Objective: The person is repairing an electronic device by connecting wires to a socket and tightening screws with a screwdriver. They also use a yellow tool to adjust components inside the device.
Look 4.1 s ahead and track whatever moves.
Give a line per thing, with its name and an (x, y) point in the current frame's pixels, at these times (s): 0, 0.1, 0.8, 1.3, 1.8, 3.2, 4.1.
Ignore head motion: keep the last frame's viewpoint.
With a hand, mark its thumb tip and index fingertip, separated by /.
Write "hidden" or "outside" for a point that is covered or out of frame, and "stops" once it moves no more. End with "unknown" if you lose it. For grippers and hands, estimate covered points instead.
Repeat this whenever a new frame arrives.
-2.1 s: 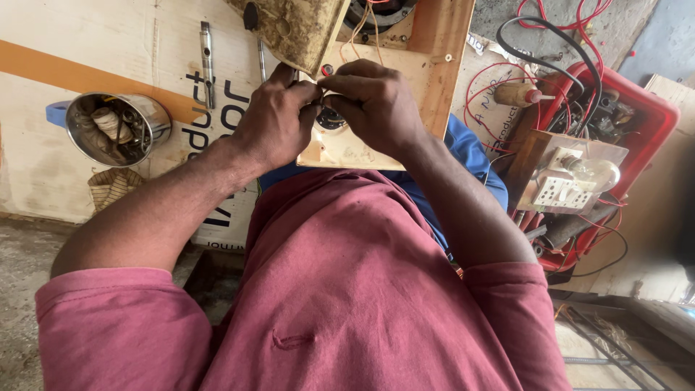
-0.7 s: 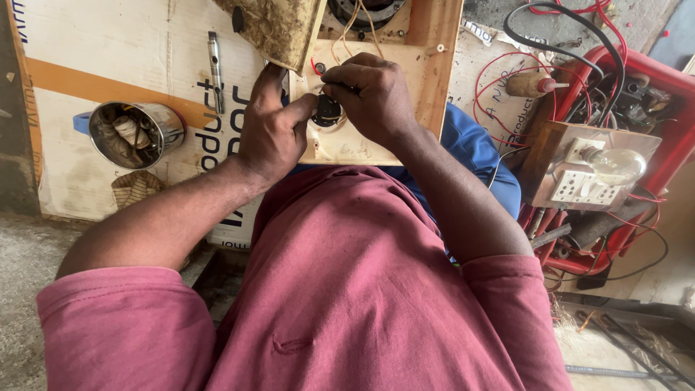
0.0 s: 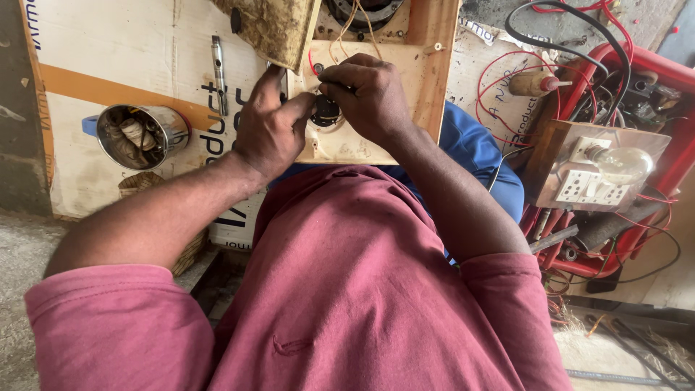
open wooden speaker box: (376, 67) (375, 68) (375, 68) (374, 67) (370, 69) (365, 78) (374, 73)
thin beige wires: (347, 33) (347, 34) (348, 33) (347, 33) (344, 30) (334, 43) (346, 29)
left hand: (312, 106)/(311, 98) (313, 106)/(310, 97) (311, 108)/(303, 99) (313, 104)/(299, 104) (293, 136)/(287, 121) (293, 143)/(271, 117) (311, 109)/(284, 85)
right hand: (326, 85)/(324, 73) (326, 84)/(324, 73) (324, 84)/(322, 74) (323, 87)/(320, 75) (312, 90)/(315, 87) (303, 113)/(304, 85) (319, 84)/(313, 72)

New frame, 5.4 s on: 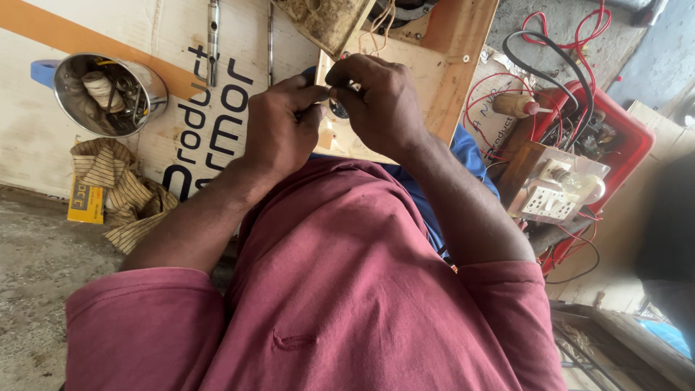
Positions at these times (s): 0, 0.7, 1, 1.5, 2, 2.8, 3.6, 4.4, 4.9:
thin beige wires: (377, 37) (377, 59) (380, 58) (378, 48) (373, 68) stops
left hand: (320, 106)/(330, 91) (324, 109)/(327, 92) (326, 108)/(330, 90) (326, 107)/(334, 95) (333, 114)/(332, 98) (336, 108)/(329, 103) (334, 108)/(330, 105) stops
right hand: (337, 90)/(337, 79) (347, 121)/(342, 115) (359, 113)/(355, 104) (341, 96)/(342, 84) (483, 97)/(493, 88) (412, 152)/(416, 143) (427, 152)/(432, 137) (376, 119)/(391, 95) (359, 113)/(380, 96)

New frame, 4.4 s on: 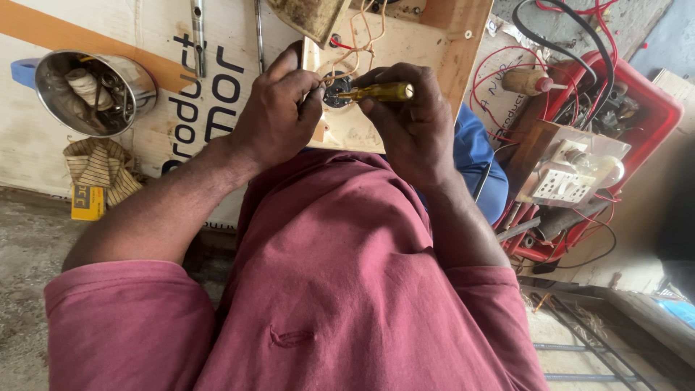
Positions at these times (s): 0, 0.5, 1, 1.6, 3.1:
left hand: (318, 91)/(318, 91) (320, 95)/(320, 91) (323, 95)/(322, 91) (322, 96)/(320, 94) (315, 105)/(321, 86)
right hand: (369, 103)/(384, 76) (351, 97)/(372, 78) (353, 84)/(377, 74) (356, 96)/(374, 85) (367, 92)/(381, 60)

